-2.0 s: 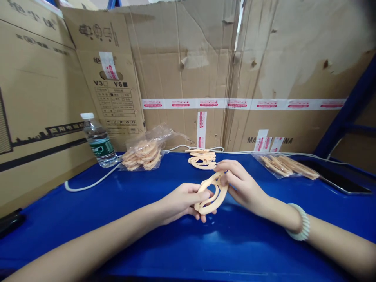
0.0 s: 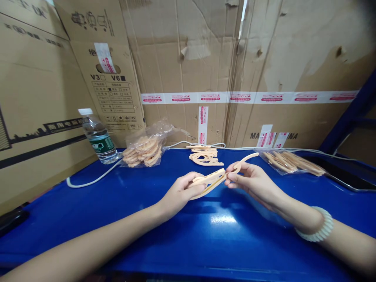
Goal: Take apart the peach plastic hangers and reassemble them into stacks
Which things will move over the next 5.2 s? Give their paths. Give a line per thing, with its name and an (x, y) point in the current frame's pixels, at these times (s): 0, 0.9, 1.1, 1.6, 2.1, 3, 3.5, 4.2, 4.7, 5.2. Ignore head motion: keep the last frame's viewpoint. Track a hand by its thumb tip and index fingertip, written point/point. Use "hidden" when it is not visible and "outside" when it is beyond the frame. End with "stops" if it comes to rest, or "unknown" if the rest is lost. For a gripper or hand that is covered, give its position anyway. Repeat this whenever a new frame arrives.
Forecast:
peach plastic folding hanger: (210, 182) (207, 202) (206, 204) (201, 220) (195, 194) (200, 194) (202, 193) (205, 194) (206, 194) (200, 185)
peach hanger end piece: (242, 162) (242, 186) (240, 188) (249, 232) (244, 166) (235, 176) stops
peach curved hanger arm: hidden hidden hidden hidden hidden hidden hidden (227, 175) (236, 176) (246, 164)
left hand: (209, 186)/(207, 185) (213, 194)/(214, 194) (211, 190)/(216, 198) (211, 196)/(209, 206) (196, 164)/(205, 171) (206, 176)/(205, 169) (208, 177)/(208, 173) (209, 180)/(210, 176) (210, 178)/(212, 187) (198, 172)/(205, 182)
right hand: (227, 175)/(228, 173) (222, 187)/(217, 190) (223, 189)/(215, 192) (225, 212)/(218, 213) (243, 176)/(239, 158) (221, 202)/(211, 190) (216, 211)/(212, 213) (218, 202)/(217, 203) (222, 196)/(224, 205) (234, 176)/(233, 178)

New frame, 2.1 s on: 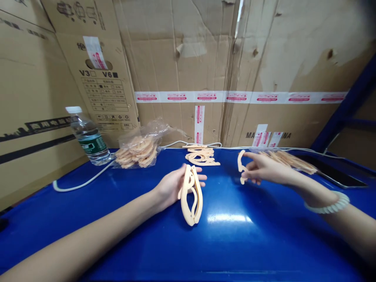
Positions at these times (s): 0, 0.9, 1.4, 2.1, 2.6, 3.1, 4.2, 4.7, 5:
peach plastic folding hanger: (192, 196) (197, 195) (199, 194) (202, 196) (203, 195) (197, 186) (196, 185) (195, 185) (194, 182)
peach hanger end piece: (241, 166) (232, 176) (232, 176) (232, 176) (232, 176) (232, 176) hidden hidden hidden
peach curved hanger arm: hidden hidden hidden (223, 176) (231, 176) (240, 165) (235, 175) (223, 168) (223, 168)
left hand: (192, 164)/(201, 172) (203, 176)/(202, 169) (205, 178)/(205, 174) (206, 181)/(207, 176) (207, 179)/(209, 188) (195, 173)/(202, 183) (197, 171)/(202, 181) (198, 168)/(200, 181) (198, 171)/(199, 179)
right hand: (240, 176)/(236, 158) (219, 204)/(208, 192) (213, 213)/(209, 214) (216, 203)/(214, 204) (220, 197)/(221, 206) (232, 177)/(230, 178) (228, 176)/(221, 173) unknown

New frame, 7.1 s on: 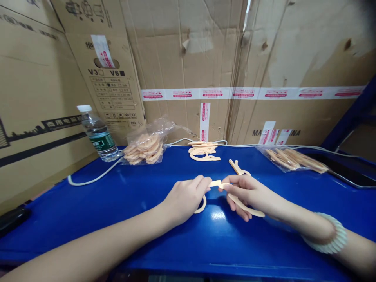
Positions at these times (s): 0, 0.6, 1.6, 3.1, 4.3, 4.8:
peach plastic folding hanger: (214, 185) (216, 190) (201, 193) (208, 189) (196, 182) (201, 170)
peach hanger end piece: (242, 204) (244, 211) (240, 166) hidden hidden hidden
peach hanger hook: (202, 206) (200, 210) (198, 205) (227, 179) (227, 174) (220, 175)
left hand: (206, 189)/(209, 186) (211, 192)/(202, 197) (206, 179)/(205, 189) (204, 177)/(202, 152) (220, 203)/(214, 209) (207, 191)/(210, 195)
right hand: (219, 184)/(222, 193) (218, 194)/(222, 203) (239, 169)/(242, 181) (226, 203)/(219, 198) (224, 195)/(222, 194) (225, 189)/(220, 190)

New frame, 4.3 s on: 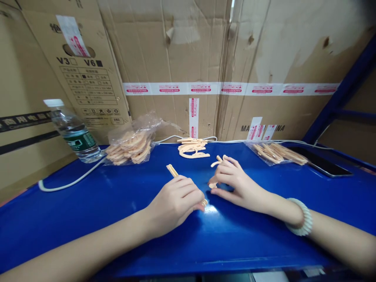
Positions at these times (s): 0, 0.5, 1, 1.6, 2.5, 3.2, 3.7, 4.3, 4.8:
peach plastic folding hanger: (179, 181) (187, 168) stops
peach hanger hook: (214, 171) (208, 172) (205, 164) stops
peach plastic folding hanger: hidden hidden hidden hidden (195, 141) (199, 141) (201, 142) (199, 141) (197, 128)
left hand: (205, 201)/(200, 207) (195, 189)/(197, 193) (195, 191)/(201, 190) (192, 189)/(198, 189) (188, 184)/(196, 181) (195, 155)/(196, 149) (195, 153)/(196, 146) (194, 148)/(193, 145) (193, 135)/(191, 136)
right hand: (211, 192)/(209, 191) (213, 185)/(208, 186) (233, 171)/(228, 165) (230, 169)/(227, 161) (212, 185)/(206, 175) (213, 188)/(207, 183) (226, 158)/(225, 165) (231, 151)/(229, 159) (233, 149)/(230, 154)

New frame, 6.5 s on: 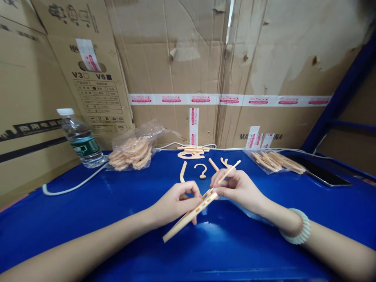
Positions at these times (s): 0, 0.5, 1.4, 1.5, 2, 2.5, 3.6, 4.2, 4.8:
peach plastic folding hanger: (197, 210) (193, 218) (188, 221) (185, 214) (182, 204) (191, 203) (189, 193) (192, 192) (192, 190)
peach hanger end piece: (228, 172) (230, 188) (243, 219) (241, 195) (232, 164) (228, 167) (222, 166) stops
peach curved hanger arm: hidden hidden hidden hidden hidden hidden hidden (198, 177) (217, 169)
left hand: (205, 198)/(199, 204) (206, 197)/(207, 202) (206, 197)/(202, 213) (207, 195)/(202, 210) (200, 182)/(204, 183) (196, 188)/(201, 175) (170, 159)/(198, 167) (196, 177)/(198, 182) (196, 178)/(193, 190)
right hand: (212, 190)/(216, 186) (211, 193)/(207, 195) (216, 201)/(211, 204) (221, 189)/(212, 191) (235, 162)/(229, 160) (224, 168)/(220, 159) (205, 212)/(203, 212) (203, 212)/(203, 217) (210, 199)/(206, 200)

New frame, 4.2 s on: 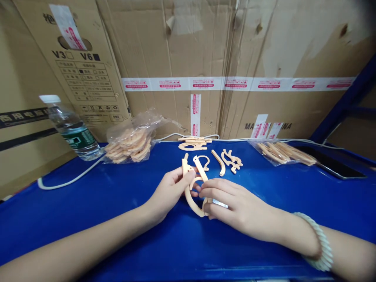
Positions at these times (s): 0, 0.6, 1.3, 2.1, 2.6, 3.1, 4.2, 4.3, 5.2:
peach plastic folding hanger: (195, 188) (195, 186) (190, 182) (188, 183) (188, 183) (189, 183) (196, 182) (199, 179) (203, 176)
peach hanger end piece: (229, 159) (229, 159) (229, 159) (229, 159) (229, 157) (232, 152) stops
peach curved hanger arm: (201, 170) (220, 162) (238, 161) (214, 157) (223, 152) stops
left hand: (199, 170)/(201, 175) (199, 172)/(196, 185) (190, 169)/(191, 180) (189, 170)/(191, 182) (191, 170)/(191, 182) (190, 171)/(191, 182) (204, 190)/(205, 183) (203, 183)/(206, 179) (191, 177)/(200, 169)
right hand: (208, 209)/(207, 213) (215, 194)/(210, 195) (222, 184)/(221, 193) (219, 172)/(211, 171) (235, 166)/(227, 159) (233, 164)/(228, 158) (216, 198)/(203, 191) (217, 194)/(209, 188) (215, 173)/(214, 175)

